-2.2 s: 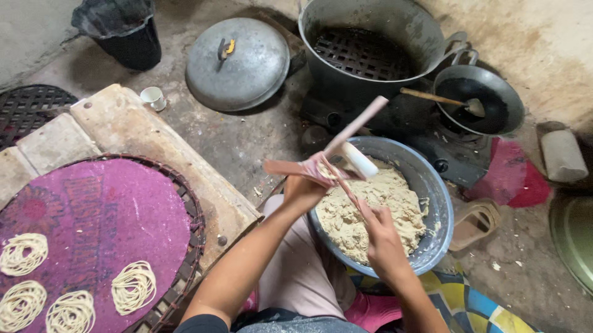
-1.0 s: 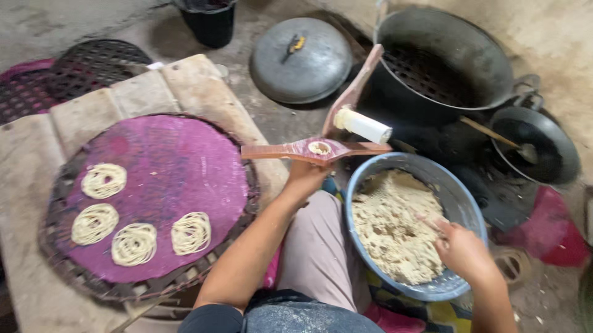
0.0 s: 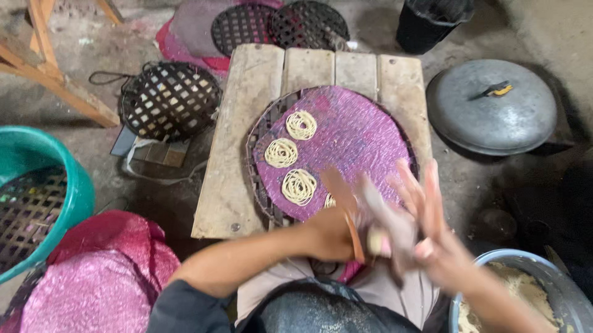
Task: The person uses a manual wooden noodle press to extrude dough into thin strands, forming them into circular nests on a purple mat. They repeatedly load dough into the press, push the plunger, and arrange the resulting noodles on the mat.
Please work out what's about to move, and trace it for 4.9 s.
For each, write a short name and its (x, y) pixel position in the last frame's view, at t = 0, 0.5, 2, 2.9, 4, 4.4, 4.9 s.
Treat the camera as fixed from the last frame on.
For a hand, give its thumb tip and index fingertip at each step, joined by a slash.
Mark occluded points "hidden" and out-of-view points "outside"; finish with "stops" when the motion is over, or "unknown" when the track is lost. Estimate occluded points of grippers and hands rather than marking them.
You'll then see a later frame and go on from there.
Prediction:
wooden noodle press base with barrel: (353, 227) (347, 154) (343, 131) (363, 156) (378, 151) (386, 133) (400, 184)
wooden press plunger with white piston: (391, 231) (373, 135) (364, 118) (381, 142) (398, 137) (409, 125) (422, 170)
wooden dough spatula: outside (492, 307) stops
left hand: (380, 260)/(389, 227) (268, 71)/(303, 79) (309, 117)/(321, 126) (291, 91)/(315, 103) (334, 104)/(366, 126) (346, 136)/(353, 140) (338, 104)/(362, 122)
right hand: (431, 251)/(433, 178) (402, 148)/(382, 183) (389, 133)/(381, 153) (401, 151)/(417, 188) (425, 148)/(430, 177) (428, 141)/(415, 153) (446, 180)/(448, 217)

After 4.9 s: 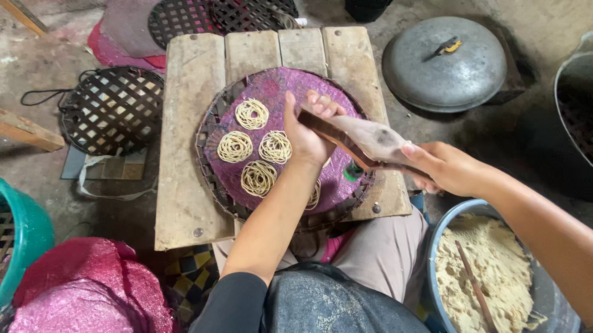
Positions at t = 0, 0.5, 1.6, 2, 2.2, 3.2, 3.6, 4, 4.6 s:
wooden noodle press base with barrel: (359, 157) (353, 148) (377, 125) (462, 184) (476, 197) (323, 254) (310, 288) (289, 218) (376, 222)
wooden press plunger with white piston: (378, 140) (370, 134) (402, 122) (487, 170) (487, 203) (357, 274) (363, 294) (397, 229) (421, 182)
wooden dough spatula: (474, 284) (474, 284) (474, 284) (474, 284) (474, 284) (474, 284) (474, 284) (474, 284) (465, 271)
round woven bamboo tray: (285, 150) (285, 150) (285, 150) (285, 150) (292, 153) (313, 159) stops
round purple printed mat: (285, 142) (285, 142) (285, 142) (285, 142) (292, 144) (319, 161) stops
left hand: (283, 86)/(310, 100) (278, 86)/(303, 104) (326, 146)/(319, 120) (229, 212)/(200, 186) (255, 220)/(217, 201) (357, 267)/(370, 249) (323, 281)/(327, 266) (286, 237)/(305, 236) (391, 247)/(399, 238)
right hand: (402, 145)/(412, 180) (393, 143)/(397, 151) (425, 141)/(409, 150) (467, 223)/(434, 209) (472, 228)/(443, 202) (383, 291)/(392, 247) (390, 300)/(388, 283) (427, 216)/(431, 202) (467, 289)/(478, 287)

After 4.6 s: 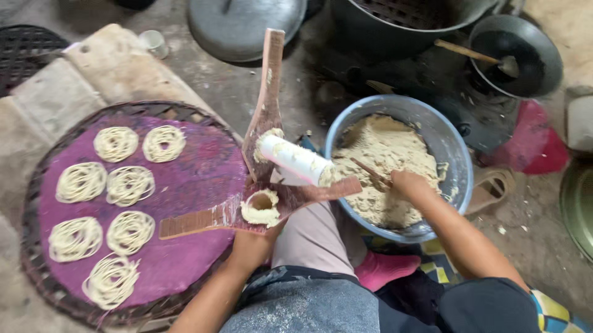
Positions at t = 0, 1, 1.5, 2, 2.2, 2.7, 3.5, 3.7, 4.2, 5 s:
wooden noodle press base with barrel: (259, 208) (334, 152) (354, 157) (352, 153) (341, 152) (333, 160) (343, 136) (361, 141) (359, 159) (335, 145)
wooden press plunger with white piston: (271, 143) (352, 103) (398, 135) (402, 128) (384, 123) (377, 124) (380, 97) (388, 93) (402, 128) (381, 124)
wooden dough spatula: (372, 175) (385, 207) (400, 167) (399, 165) (425, 168) (425, 168) (385, 179) (398, 163) (392, 164) (401, 162)
left hand: (287, 218)/(287, 206) (346, 151)/(330, 121) (375, 178)/(376, 143) (373, 168)/(375, 132) (361, 159)/(361, 125) (355, 155)/(352, 125) (355, 134)/(350, 98) (366, 140)/(355, 98) (368, 158)/(370, 122) (354, 163)/(346, 119)
right hand: (385, 185)/(391, 177) (394, 215)/(381, 205) (411, 171)/(409, 168) (405, 172)/(396, 164) (448, 182)/(442, 173) (448, 181)/(449, 174) (389, 194)/(389, 172) (397, 184)/(397, 165) (402, 177)/(399, 176) (432, 172)/(419, 161)

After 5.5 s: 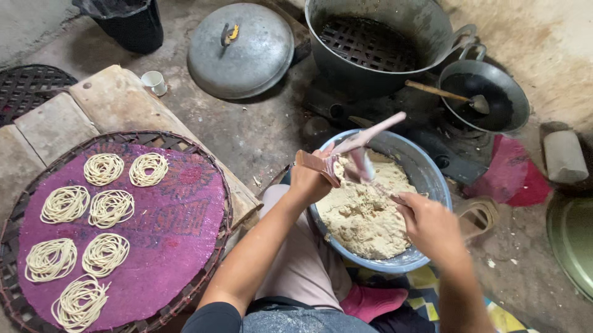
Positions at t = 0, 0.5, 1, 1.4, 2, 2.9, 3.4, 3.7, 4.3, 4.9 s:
wooden noodle press base with barrel: (326, 168) (342, 172) (310, 174) (261, 239) (187, 286) (173, 149) (72, 311) (108, 256) (75, 257) (94, 242)
wooden press plunger with white piston: (357, 144) (358, 128) (336, 134) (312, 182) (182, 295) (227, 160) (86, 252) (108, 208) (81, 221) (103, 205)
wooden dough spatula: (386, 193) (371, 205) hidden hidden hidden hidden hidden (280, 261) stops
round woven bamboo tray: (116, 234) (116, 234) (116, 234) (116, 234) (116, 234) (143, 220) (90, 230) stops
round purple printed mat: (121, 234) (121, 234) (121, 234) (121, 234) (121, 234) (145, 214) (82, 232) stops
left hand: (336, 177)/(333, 142) (340, 170)/(335, 128) (328, 189)/(317, 164) (275, 266)/(286, 236) (213, 305)/(201, 291) (151, 328)/(155, 312) outside outside outside outside
right hand: (401, 205)/(398, 196) (372, 222)/(365, 213) (399, 196)/(409, 178) (336, 181)/(301, 135) (203, 307)/(163, 281) (224, 230)/(204, 188) (141, 230)/(184, 272) (167, 178)/(199, 193) (125, 206)/(182, 217) (141, 195)/(178, 200)

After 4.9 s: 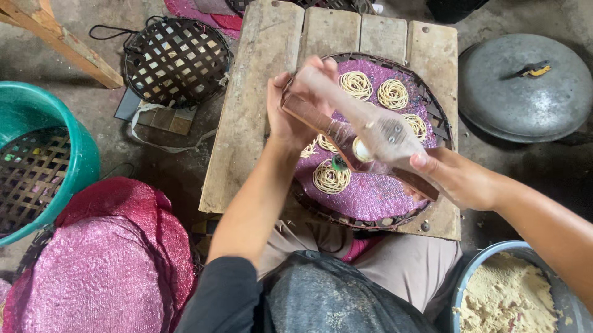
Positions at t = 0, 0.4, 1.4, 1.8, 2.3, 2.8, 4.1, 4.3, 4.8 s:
wooden noodle press base with barrel: (352, 150) (358, 130) (393, 189) (389, 184) (395, 168) (401, 153) (398, 129) (402, 128) (421, 145)
wooden press plunger with white piston: (387, 135) (392, 123) (423, 178) (420, 175) (432, 166) (439, 147) (423, 115) (428, 117) (449, 136)
left hand: (287, 77)/(321, 74) (322, 158)/(321, 113) (325, 107)/(347, 119) (318, 101)/(343, 114) (367, 134)/(379, 146) (353, 127)/(368, 105) (330, 49)/(362, 60) (362, 84)/(390, 111) (360, 77)/(393, 78)
right hand: (418, 155)/(408, 173) (419, 146)/(408, 154) (455, 189)/(446, 232) (446, 190)/(445, 231) (466, 187)/(444, 199) (466, 173)/(438, 192) (446, 129)/(442, 159) (456, 135)/(441, 158) (479, 154)/(452, 179)

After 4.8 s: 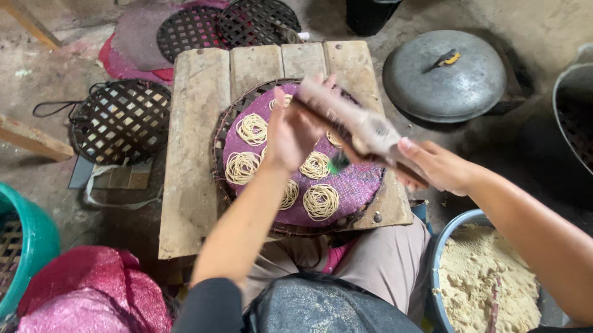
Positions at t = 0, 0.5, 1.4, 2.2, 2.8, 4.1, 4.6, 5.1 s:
wooden noodle press base with barrel: (354, 146) (361, 159) (376, 146) (421, 135) hidden (424, 171) (422, 168) (435, 165)
wooden press plunger with white piston: (374, 133) (378, 147) (396, 137) (433, 130) hidden (433, 166) (429, 166) (443, 167)
round pink woven mat: (69, 313) (69, 313) (69, 313) (69, 313) (69, 313) outside (284, 144) (308, 148)
left hand: (282, 100)/(314, 94) (295, 99)/(318, 114) (334, 101)/(367, 117) (255, 175)/(246, 155) (231, 201)/(225, 186) (68, 231)/(69, 214) (315, 185)/(327, 172) (322, 217)/(327, 189)
right hand: (404, 143)/(393, 169) (403, 156)/(404, 177) (423, 146)/(412, 159) (430, 147)/(434, 163) (397, 187)/(413, 181) (424, 170)/(433, 179) (422, 171)/(432, 175) (430, 176)/(433, 180)

